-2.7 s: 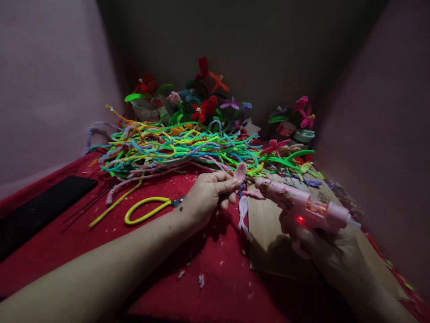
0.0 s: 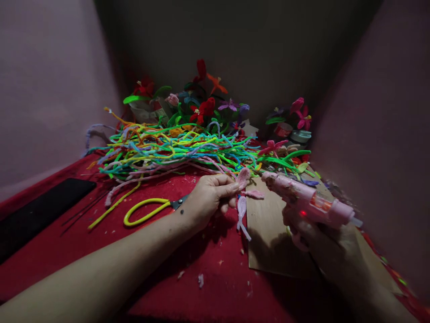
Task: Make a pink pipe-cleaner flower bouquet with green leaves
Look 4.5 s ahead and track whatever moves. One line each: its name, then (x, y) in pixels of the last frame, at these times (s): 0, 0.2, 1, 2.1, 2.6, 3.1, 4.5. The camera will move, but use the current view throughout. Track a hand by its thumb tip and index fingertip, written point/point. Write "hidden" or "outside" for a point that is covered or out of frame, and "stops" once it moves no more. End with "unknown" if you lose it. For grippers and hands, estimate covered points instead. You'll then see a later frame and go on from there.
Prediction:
pink pipe-cleaner petal: (255, 194) (255, 194) (254, 193) (261, 194) (269, 192) (268, 186) (266, 187)
left hand: (242, 186)/(236, 195) (241, 183)/(237, 195) (245, 184)/(238, 196) (243, 183)/(242, 189) (246, 183)/(244, 189) (246, 184)/(243, 190) (247, 189)/(247, 197)

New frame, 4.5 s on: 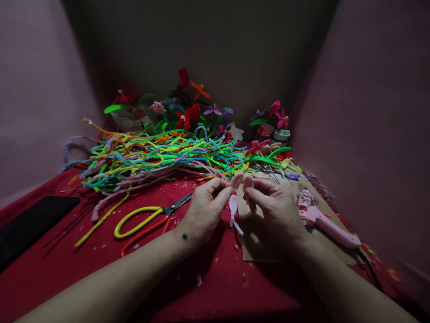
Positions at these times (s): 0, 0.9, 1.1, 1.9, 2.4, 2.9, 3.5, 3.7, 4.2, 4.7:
pink pipe-cleaner petal: (236, 181) (236, 183) (236, 183) (237, 184) (235, 182) (236, 181) (236, 183) (233, 184) (234, 189) (236, 191)
pink pipe-cleaner petal: (248, 182) (245, 183) (244, 182) (243, 184) (242, 182) (242, 181) (241, 183) (238, 184) (238, 189) (238, 191)
left hand: (236, 188)/(236, 195) (234, 191)/(238, 196) (234, 191)/(238, 195) (236, 195)/(239, 199) (238, 191)/(238, 197) (236, 191)/(240, 193) (239, 191)/(241, 194) (240, 194)/(240, 194) (234, 181)/(234, 180) (234, 190)/(236, 187)
right hand: (245, 184)/(240, 190) (243, 190)/(235, 181) (243, 190)/(235, 181) (243, 193)/(230, 187) (239, 191)/(231, 181) (239, 193)/(236, 191) (239, 189)/(230, 194) (239, 190)/(230, 193) (238, 194)/(233, 202) (238, 194)/(230, 197)

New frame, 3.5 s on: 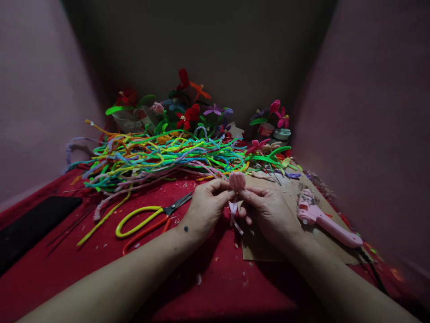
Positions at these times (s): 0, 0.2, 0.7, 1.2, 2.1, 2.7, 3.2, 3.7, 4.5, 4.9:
pink pipe-cleaner petal: (235, 182) (232, 183) (234, 189) (235, 191) (237, 195) (236, 192) (233, 188) (234, 191) (236, 194) (247, 176)
pink pipe-cleaner petal: (241, 182) (238, 183) (238, 189) (238, 191) (239, 195) (238, 192) (236, 188) (237, 191) (239, 194) (250, 176)
left hand: (238, 190)/(240, 193) (239, 194)/(240, 193) (233, 181)/(234, 179) (233, 189)/(236, 186) (232, 194)/(236, 194) (232, 191)/(236, 190) (228, 185)/(231, 187) (231, 190)/(234, 188) (232, 191)/(235, 187) (238, 190)/(236, 193)
right hand: (239, 188)/(229, 194) (239, 190)/(229, 193) (238, 193)/(233, 201) (237, 194)/(230, 197) (237, 196)/(236, 213) (238, 196)/(235, 212) (241, 194)/(245, 189) (240, 197)/(241, 200) (237, 200)/(244, 214) (247, 184)/(250, 196)

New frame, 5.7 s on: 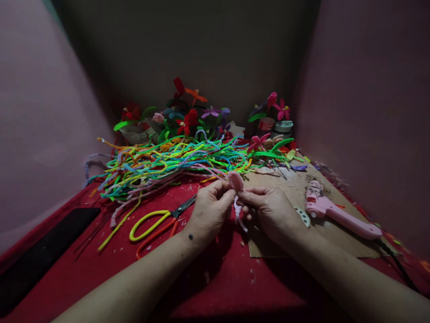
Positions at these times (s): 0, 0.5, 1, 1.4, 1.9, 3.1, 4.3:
pink pipe-cleaner petal: (234, 181) (236, 184) (235, 190) (232, 188) (229, 184) (232, 192) (235, 187)
pink pipe-cleaner petal: (238, 180) (238, 184) (238, 190) (235, 188) (232, 184) (235, 192) (238, 187)
left hand: (239, 191)/(239, 196) (233, 182)/(229, 175) (231, 183)/(234, 190) (228, 182)/(231, 188) (224, 180)/(224, 183) (231, 185)/(230, 189) (224, 173)/(217, 172)
right hand: (237, 191)/(237, 196) (237, 190)/(241, 202) (238, 196)/(236, 204) (239, 190)/(236, 200) (249, 182)/(244, 190) (238, 199)/(246, 200) (241, 192)/(250, 198)

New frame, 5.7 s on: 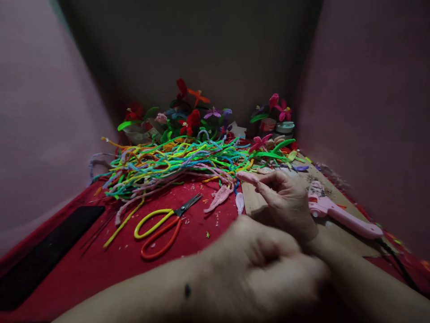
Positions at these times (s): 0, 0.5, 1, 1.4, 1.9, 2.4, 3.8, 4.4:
pink pipe-cleaner petal: (247, 178) (249, 177) (244, 186) (244, 183) (239, 187) (235, 188) (248, 174) (246, 173)
pink pipe-cleaner petal: (251, 177) (252, 175) (247, 185) (247, 183) (241, 187) (238, 188) (250, 173) (249, 172)
pink pipe-cleaner petal: (220, 196) (220, 196) (220, 196) (220, 196) hidden hidden (224, 193) (228, 176)
right hand: (257, 181)/(259, 187) (263, 182)/(264, 185) (260, 195)/(260, 195) (253, 189)/(256, 192) (246, 196)/(254, 198) (241, 199)/(248, 191) (254, 186)/(260, 188) (251, 185)/(261, 187)

